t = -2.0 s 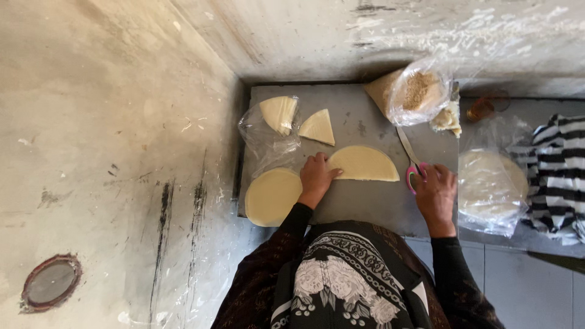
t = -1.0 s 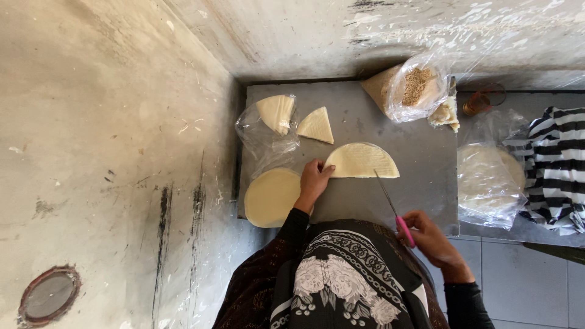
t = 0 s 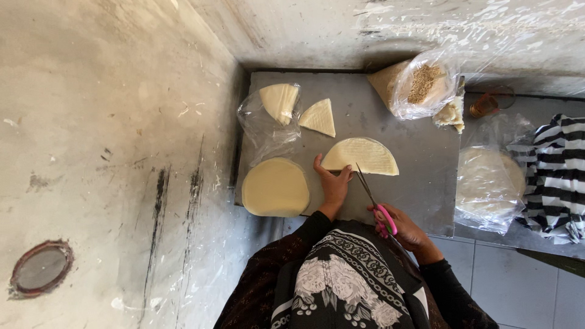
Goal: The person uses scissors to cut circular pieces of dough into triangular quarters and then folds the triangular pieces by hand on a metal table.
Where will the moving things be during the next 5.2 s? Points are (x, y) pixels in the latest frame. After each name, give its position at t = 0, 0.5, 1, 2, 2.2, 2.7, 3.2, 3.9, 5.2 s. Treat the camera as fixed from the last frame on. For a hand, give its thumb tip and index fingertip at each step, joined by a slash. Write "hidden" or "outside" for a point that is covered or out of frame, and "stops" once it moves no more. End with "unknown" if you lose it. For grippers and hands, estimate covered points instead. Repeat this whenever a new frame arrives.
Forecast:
pink-handled scissors: (377, 207) (374, 202) (369, 200) (369, 198) (372, 198) (362, 185) (361, 184) (357, 176) (355, 168)
right hand: (377, 212)/(368, 209) (373, 207)/(366, 205) (367, 204)/(361, 204) (366, 201)/(362, 205) (374, 200)/(366, 208) (359, 188)/(355, 193) (356, 189)/(359, 197) (351, 180)/(354, 188) (348, 172)/(350, 180)

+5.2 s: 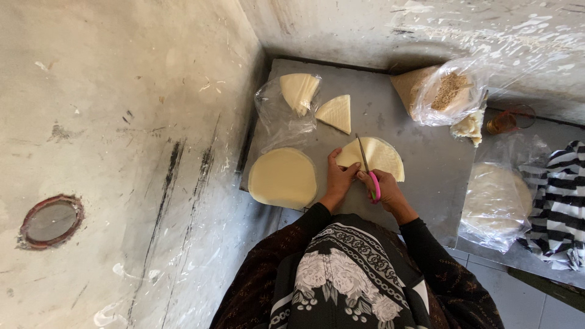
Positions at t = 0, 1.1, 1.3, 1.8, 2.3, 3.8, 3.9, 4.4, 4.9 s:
pink-handled scissors: (367, 170) (439, 190) stops
large fan-shaped stack of dough sheets: (375, 156) (380, 163) (380, 163) (380, 163) (380, 163) (380, 163) (385, 168) (385, 169) (393, 169)
small wedge of dough sheets: hidden (352, 169) (353, 165) (347, 139) (336, 114) hidden hidden hidden hidden
left hand: (358, 164)/(341, 149) (348, 173)/(341, 163) (349, 170)/(342, 158) (345, 141)/(346, 131) (331, 110)/(329, 104) (373, 151)/(376, 140) (374, 153)/(374, 143) (374, 158)/(375, 144) (394, 171)/(392, 159)
right hand: (360, 173)/(361, 182) (424, 194)/(433, 193) stops

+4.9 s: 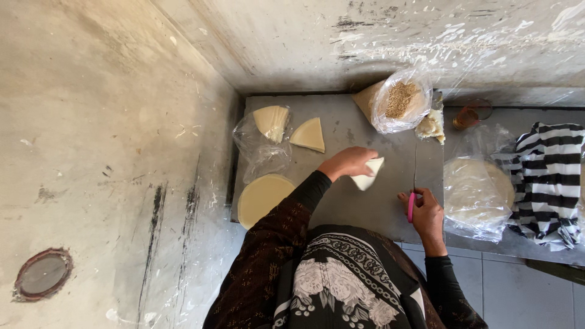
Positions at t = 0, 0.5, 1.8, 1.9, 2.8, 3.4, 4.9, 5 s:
pink-handled scissors: (414, 188) (408, 196) (383, 216) (384, 219) (371, 212) (370, 212) (368, 207) (368, 207)
large fan-shaped stack of dough sheets: (367, 174) (360, 169) (359, 166) stops
left hand: (372, 176)/(367, 164) (351, 172)/(342, 156) (355, 183)/(353, 178) (355, 184)/(352, 179) (353, 187)/(355, 182) (352, 187)/(355, 181) (347, 181)/(350, 174) (349, 184)/(350, 176)
right hand: (400, 195)/(413, 192) (397, 204)/(405, 197) (383, 220)/(377, 223) (384, 225)/(380, 225) (363, 218)/(368, 216) (362, 219)/(369, 224) (361, 209)/(368, 221) (360, 209)/(366, 220)

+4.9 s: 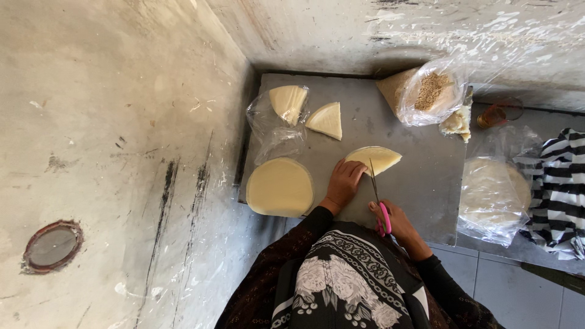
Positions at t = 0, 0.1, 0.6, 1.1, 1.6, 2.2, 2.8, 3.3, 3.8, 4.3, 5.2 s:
left hand: (360, 173)/(364, 166) (362, 176)/(364, 168) (362, 162)/(349, 151) (362, 159)/(357, 158) (363, 163)/(354, 149) (365, 170)/(355, 149) (366, 167)/(356, 149) (367, 173)/(358, 148) (366, 171)/(356, 150) (361, 160)/(350, 148) (360, 165)/(349, 151)
right hand: (371, 203)/(376, 216) (371, 203)/(375, 215) (371, 206)/(375, 215) (374, 204)/(378, 216) (377, 205)/(375, 210) (381, 202)/(373, 205) (381, 202)/(372, 202) (377, 200)/(372, 202) (373, 205)/(373, 210) (375, 202)/(375, 211) (371, 196)/(369, 206)

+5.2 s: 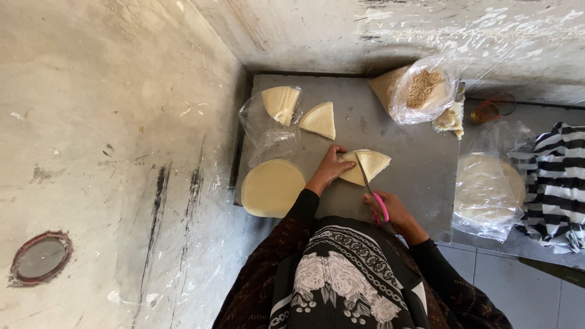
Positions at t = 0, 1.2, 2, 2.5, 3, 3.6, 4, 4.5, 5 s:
pink-handled scissors: (370, 192) (364, 181) (432, 192) (429, 192) (429, 191) (428, 191) (429, 193) (429, 192) (425, 190)
large fan-shaped stack of dough sheets: (366, 165) (364, 164) (373, 168) (373, 170) (374, 168) (373, 168) (373, 169) (332, 120) (328, 118)
left hand: (355, 164)/(344, 150) (351, 166)/(346, 154) (376, 179)/(381, 170) (373, 165)/(376, 156) (375, 165)/(374, 149) (373, 163)/(371, 150) (372, 166)/(372, 156) (335, 119)/(329, 111) (328, 121)/(316, 104)
right hand: (367, 195)/(365, 204) (359, 183)/(361, 195) (422, 193)/(420, 195) (415, 194)/(416, 197) (417, 193)/(417, 198) (417, 192)/(417, 197) (417, 193)/(417, 198) (418, 193)/(418, 197) (408, 194)/(435, 189)

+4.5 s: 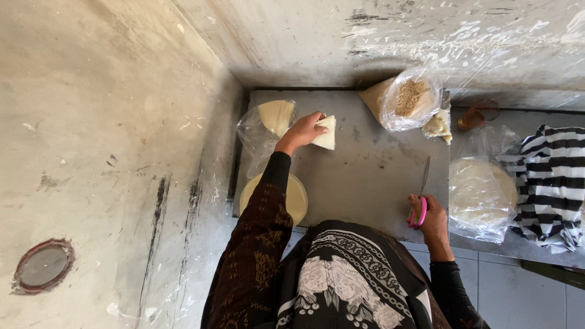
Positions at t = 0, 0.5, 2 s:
pink-handled scissors: (421, 195) (417, 193) (407, 194)
pile of triangular dough pieces: (323, 141) (323, 141) (345, 172)
left hand: (327, 129)/(321, 123) (321, 132)/(309, 116) (345, 176)/(346, 154)
right hand: (411, 197)/(412, 201) (402, 199)/(428, 193) (371, 159)/(341, 167)

